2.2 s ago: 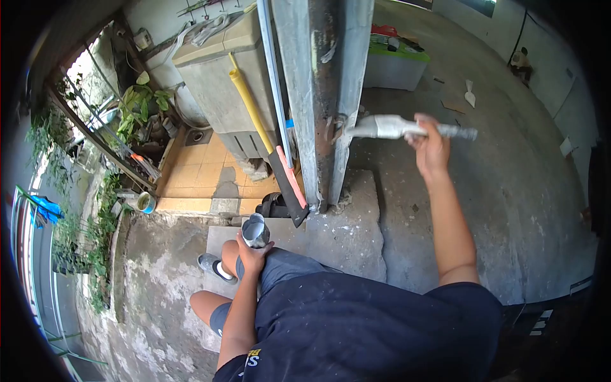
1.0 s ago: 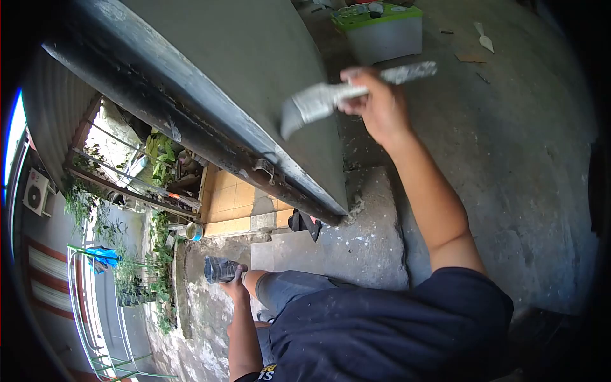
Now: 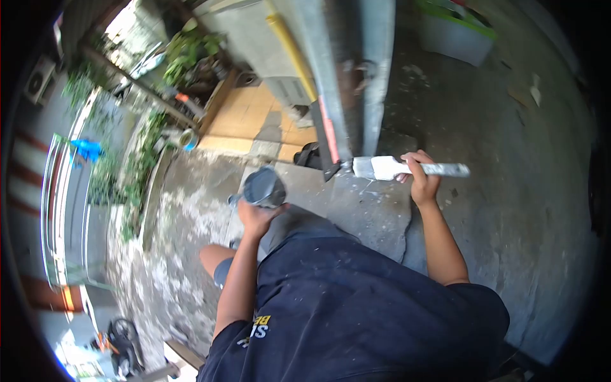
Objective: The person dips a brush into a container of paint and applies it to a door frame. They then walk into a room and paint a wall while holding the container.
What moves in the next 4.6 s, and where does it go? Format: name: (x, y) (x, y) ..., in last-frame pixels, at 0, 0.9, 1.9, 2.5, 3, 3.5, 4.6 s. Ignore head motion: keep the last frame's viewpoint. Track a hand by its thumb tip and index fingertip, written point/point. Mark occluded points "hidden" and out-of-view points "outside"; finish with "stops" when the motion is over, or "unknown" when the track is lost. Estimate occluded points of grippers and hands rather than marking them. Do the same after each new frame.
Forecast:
paint-stained paintbrush: (409, 168) (203, 182) (169, 186) (141, 157) (145, 112) (114, 110) hidden
small gray paint container: (264, 189) (236, 214) (190, 214) (168, 174) (157, 130) (127, 131) hidden
left hand: (286, 206)/(268, 186) (257, 229)/(224, 201) (213, 226)/(197, 209) (190, 176)/(173, 167) (172, 135)/(165, 126) (136, 144)/(136, 128) unknown
right hand: (411, 159)/(403, 159) (188, 189)/(197, 190) (353, 238)/(385, 221) (369, 223)/(387, 218) (341, 228)/(386, 217) (223, 181)/(239, 176) (168, 271)/(183, 271)

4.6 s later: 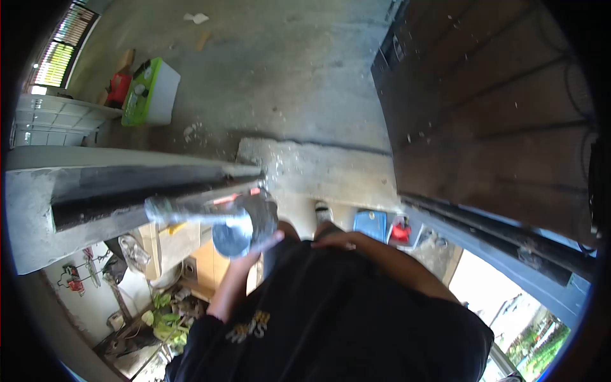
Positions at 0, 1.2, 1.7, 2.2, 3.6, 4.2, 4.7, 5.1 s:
paint-stained paintbrush: (200, 214) hidden hidden hidden hidden hidden outside outside
small gray paint container: (244, 225) outside hidden outside outside outside outside outside
left hand: (281, 240)/(248, 206) outside outside outside outside outside outside outside

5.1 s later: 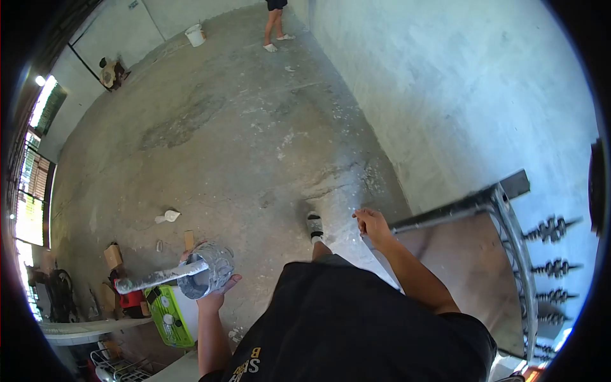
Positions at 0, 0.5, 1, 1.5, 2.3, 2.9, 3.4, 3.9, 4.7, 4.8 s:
paint-stained paintbrush: (165, 276) (164, 181) (182, 97) (192, 82) (207, 81) (213, 72) (226, 70) (239, 69) (355, 33) (371, 30)
small gray paint container: (206, 270) (203, 151) (217, 86) (223, 75) (230, 75) (237, 69) (246, 64) (256, 72) (353, 53) (364, 52)
left hand: (234, 277)/(211, 259) (232, 168)/(215, 147) (233, 98)/(224, 77) (234, 90)/(233, 67) (250, 86)/(244, 58) (249, 93)/(252, 66) (245, 87)/(251, 61) (257, 91)/(264, 68) (352, 77)/(360, 58) (364, 74)/(370, 56)
right hand: (357, 213)/(353, 220) (314, 108)/(308, 113) (265, 44)/(252, 52) (233, 50)/(229, 54) (239, 40)/(240, 41) outside outside (242, 35)/(243, 27) (350, 34)/(354, 31) (365, 31)/(370, 32)

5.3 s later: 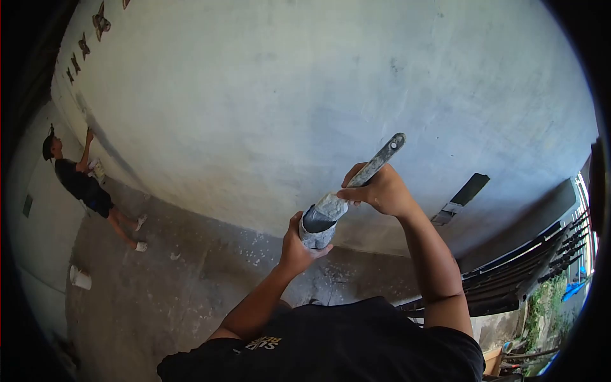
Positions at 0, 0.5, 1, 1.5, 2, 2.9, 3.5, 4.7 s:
paint-stained paintbrush: (355, 183) (358, 158) (330, 145) (303, 172) (394, 127) (373, 189) (459, 45) (436, 50)
small gray paint container: (317, 228) (313, 205) (285, 183) (299, 187) (302, 178) (302, 184) stops
left hand: (331, 246)/(303, 211) (320, 224)/(301, 190) (293, 202)/(277, 172) (303, 208)/(293, 176) (312, 199)/(295, 170) (315, 202)/(295, 176) stops
right hand: (342, 194)/(347, 191) (352, 154)/(354, 155) (326, 139)/(328, 141) (298, 177)/(299, 172) (384, 130)/(385, 125) (372, 192)/(376, 190) (455, 49)/(443, 38) (434, 51)/(422, 47)

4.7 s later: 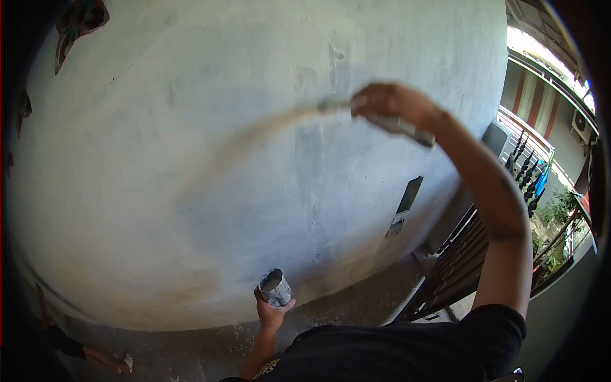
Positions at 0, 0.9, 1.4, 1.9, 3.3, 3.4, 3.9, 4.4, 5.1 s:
paint-stained paintbrush: (370, 113) (342, 191) (289, 9) (310, 164) hidden hidden (358, 278) (324, 266) (331, 253)
small gray paint container: (275, 288) (274, 289) (275, 290) (273, 291) (267, 308) (269, 308) (271, 299) (269, 309) (267, 283)
left hand: (294, 301)/(263, 283) (294, 300)/(261, 285) (296, 298)/(261, 288) (293, 299)/(260, 289) (288, 315)/(255, 304) (290, 314)/(257, 303) (290, 307)/(261, 296) (290, 314)/(260, 305) (289, 290)/(257, 279)
right hand: (370, 116)/(354, 114) (344, 195)/(334, 193) (281, 15)/(275, 12) (314, 161)/(306, 163) (373, 287)/(374, 283) (373, 288)/(375, 283) (355, 276)/(357, 276) (326, 261)/(321, 264) (332, 249)/(327, 253)

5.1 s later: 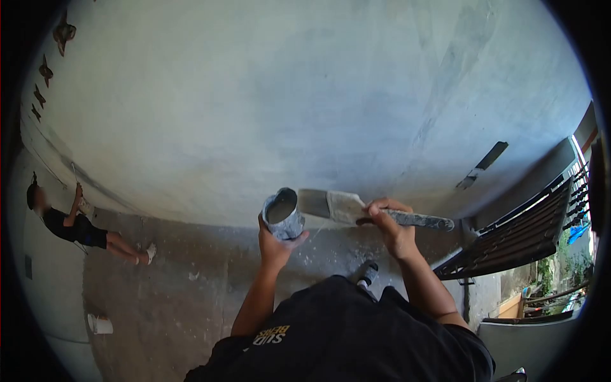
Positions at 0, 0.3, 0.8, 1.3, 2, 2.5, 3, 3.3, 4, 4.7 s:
paint-stained paintbrush: (372, 213) (367, 219) (336, 233) (321, 225) hidden hidden (317, 224) (313, 220) (305, 210) (274, 181)
small gray paint container: (284, 215) (300, 231) (319, 258) (307, 242) (297, 251) (300, 252) (302, 252) (290, 261) (290, 245) (265, 212)
left hand: (307, 232)/(274, 206) (316, 244)/(284, 215) (335, 274)/(312, 240) (324, 273)/(306, 241) (320, 268)/(296, 236) (317, 270)/(307, 239) (319, 266)/(302, 239) (318, 268)/(294, 239) (308, 261)/(282, 232) (282, 223)/(256, 197)
right hand: (375, 208)/(367, 209) (360, 209)/(356, 215) (327, 223)/(336, 209) outside/(237, 302) (304, 244)/(272, 158) (263, 242)/(269, 217) (299, 347)/(310, 329) (296, 250)/(309, 241) (284, 213)/(296, 174) (263, 192)/(272, 188)

